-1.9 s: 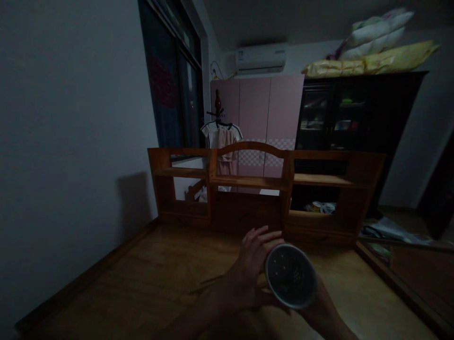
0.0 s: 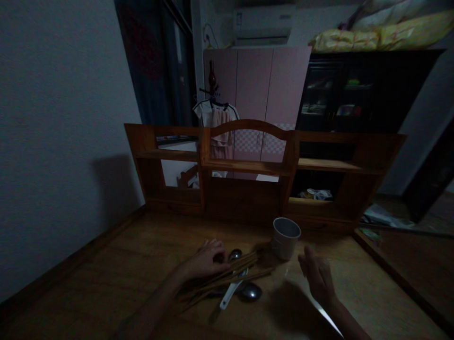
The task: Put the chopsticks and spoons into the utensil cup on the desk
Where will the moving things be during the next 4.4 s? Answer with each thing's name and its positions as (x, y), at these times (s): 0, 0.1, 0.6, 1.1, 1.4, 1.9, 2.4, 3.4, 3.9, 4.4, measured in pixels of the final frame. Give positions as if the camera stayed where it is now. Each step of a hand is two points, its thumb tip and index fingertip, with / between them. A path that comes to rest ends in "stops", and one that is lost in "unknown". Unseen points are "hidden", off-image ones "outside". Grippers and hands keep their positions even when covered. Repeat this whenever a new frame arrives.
left hand: (231, 267)/(224, 263) (230, 266)/(224, 263) (225, 268)/(222, 265) (224, 269)/(222, 267) (225, 268)/(223, 266) (224, 257)/(220, 260) (223, 258)/(217, 259) (228, 247)/(223, 249) (226, 291)/(235, 266) (231, 281)/(231, 280)
right hand: (304, 253)/(308, 276) (299, 255)/(301, 277) (274, 272)/(270, 269) (274, 273)/(264, 258) (275, 273)/(265, 262) (275, 273)/(267, 264) (275, 272)/(266, 260) (276, 271)/(267, 260) (274, 269)/(266, 259) (275, 267)/(268, 245)

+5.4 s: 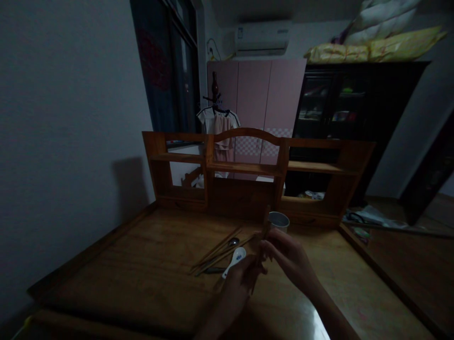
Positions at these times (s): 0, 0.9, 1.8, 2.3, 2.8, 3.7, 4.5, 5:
bunch of wooden chopsticks: (260, 249) (260, 255) (202, 232) (219, 211) (272, 248) (271, 260) (206, 235) (197, 236)
single wooden chopstick: (226, 255) (226, 255) (224, 254) (243, 242) hidden hidden hidden hidden
left hand: (261, 265)/(267, 264) (257, 283)/(260, 275) (204, 245)/(209, 243) (221, 228)/(227, 232) (274, 264)/(278, 264) (275, 279)/(280, 280) (220, 254)/(223, 254) (210, 254)/(213, 252)
right hand: (265, 243)/(264, 248) (263, 242)/(265, 248) (248, 241)/(245, 245) (271, 220)/(257, 205) (295, 223)/(298, 199) (269, 244)/(264, 239) (252, 238)/(245, 237) (246, 232)/(243, 234)

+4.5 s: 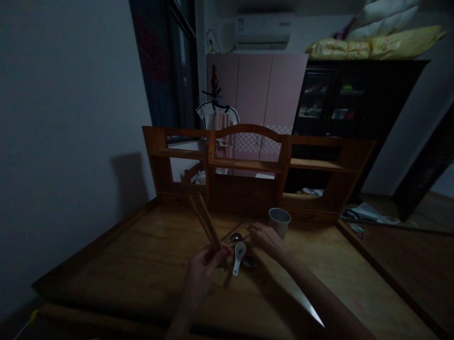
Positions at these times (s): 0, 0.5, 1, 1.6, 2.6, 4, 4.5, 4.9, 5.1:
bunch of wooden chopsticks: (210, 231) (201, 232) (221, 217) (271, 246) (274, 253) stops
single wooden chopstick: (226, 241) (220, 243) (274, 236) (289, 261) hidden hidden hidden hidden hidden
left hand: (225, 249)/(228, 250) (216, 249)/(218, 248) (234, 240)/(236, 240) (273, 264)/(276, 263) (277, 271)/(278, 273) stops
right hand: (254, 234)/(248, 233) (249, 228)/(245, 230) (290, 189)/(289, 192) (280, 228)/(282, 226) (279, 236)/(276, 238) (281, 240)/(278, 244) stops

